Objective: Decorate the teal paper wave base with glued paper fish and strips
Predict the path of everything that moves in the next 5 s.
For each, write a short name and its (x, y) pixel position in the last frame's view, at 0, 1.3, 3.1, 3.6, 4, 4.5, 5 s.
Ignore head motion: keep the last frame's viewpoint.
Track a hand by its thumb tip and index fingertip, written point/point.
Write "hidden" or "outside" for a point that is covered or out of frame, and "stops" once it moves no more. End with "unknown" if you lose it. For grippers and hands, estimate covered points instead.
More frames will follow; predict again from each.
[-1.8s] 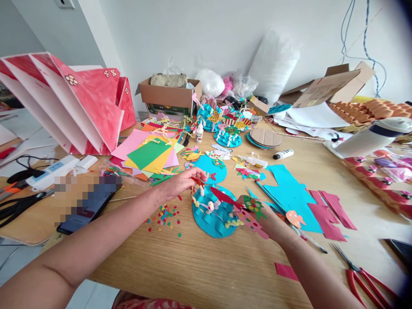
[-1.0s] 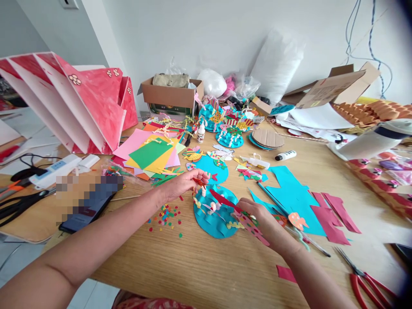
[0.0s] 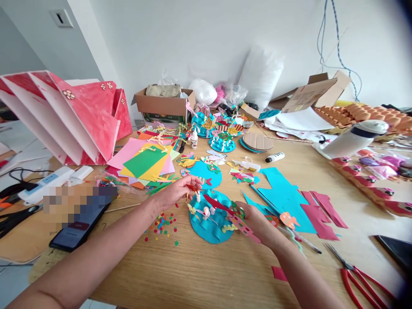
left hand: (194, 193)/(202, 186) (200, 193)/(200, 184) (200, 200)/(199, 202) (200, 200)/(199, 202) unknown
right hand: (233, 215)/(234, 220) (250, 223)/(248, 221) (251, 226)/(249, 230) (250, 227)/(249, 232) (250, 227)/(248, 232) (248, 227)/(247, 233) (266, 221)/(261, 210)

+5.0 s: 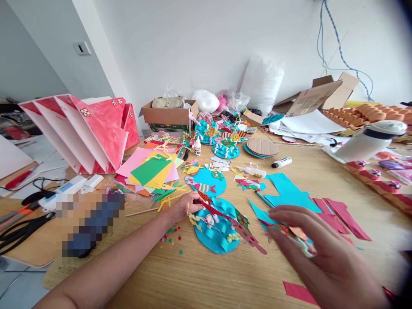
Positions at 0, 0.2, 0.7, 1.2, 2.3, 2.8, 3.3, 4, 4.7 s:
red paper fish: (211, 209) (208, 207) (211, 205) (210, 204) (208, 200) (209, 198) stops
right hand: (267, 229)/(263, 217) (210, 210)/(210, 209) (220, 207)/(222, 213) (222, 208)/(225, 212) (220, 216)/(217, 220) (220, 215)/(220, 221) stops

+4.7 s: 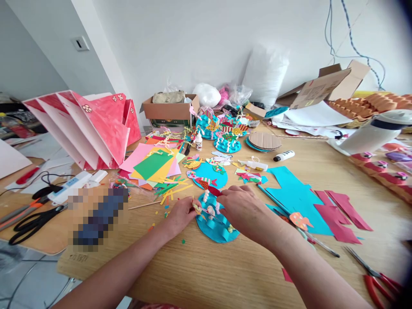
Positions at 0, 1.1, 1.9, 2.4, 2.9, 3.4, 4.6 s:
left hand: (200, 210)/(202, 210) (199, 209)/(197, 211) (200, 209)/(200, 210) (200, 209)/(198, 210) (200, 211)/(201, 204) (198, 215)/(201, 201) (199, 202)/(201, 195)
right hand: (223, 206)/(224, 210) (222, 206)/(222, 209) (221, 206)/(222, 209) (222, 207)/(223, 211) (222, 207)/(221, 210) (221, 208)/(222, 209) (216, 210)/(218, 216)

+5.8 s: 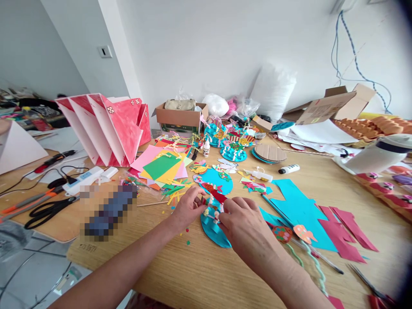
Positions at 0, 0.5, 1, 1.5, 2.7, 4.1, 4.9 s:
left hand: (206, 206)/(206, 196) (203, 210)/(209, 194) (201, 211)/(206, 194) (193, 198)/(200, 191) (196, 185)/(200, 187) (211, 190)/(216, 188) (216, 190)/(219, 190)
right hand: (220, 219)/(222, 227) (220, 217)/(225, 221) (237, 213)/(238, 213) (257, 208)/(254, 210) (235, 200)/(235, 205) (226, 197)/(233, 204) (229, 198)/(234, 203)

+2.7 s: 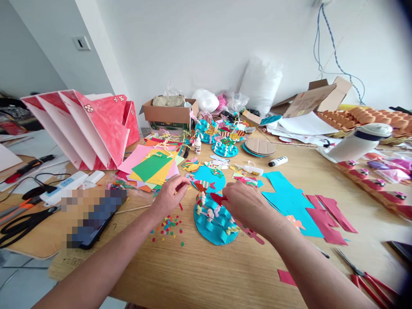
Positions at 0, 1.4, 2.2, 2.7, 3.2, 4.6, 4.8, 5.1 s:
left hand: (187, 185)/(192, 186) (203, 188)/(209, 186) (208, 188)/(211, 188) (210, 189)/(213, 190) (211, 191)/(212, 192) stops
right hand: (227, 197)/(228, 202) (218, 195)/(226, 201) (221, 196)/(227, 200) (223, 195)/(228, 201) (222, 195)/(227, 202) (229, 270)/(227, 279) (215, 264)/(212, 273) (203, 258)/(200, 268)

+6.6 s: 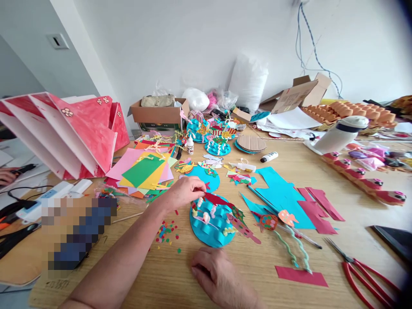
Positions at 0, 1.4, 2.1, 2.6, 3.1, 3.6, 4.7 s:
right hand: (197, 269)/(194, 277) (196, 269)/(194, 278) (196, 271)/(193, 276) (197, 272)/(192, 278) (197, 272)/(192, 278) (198, 272)/(195, 279) (279, 223)/(283, 230)

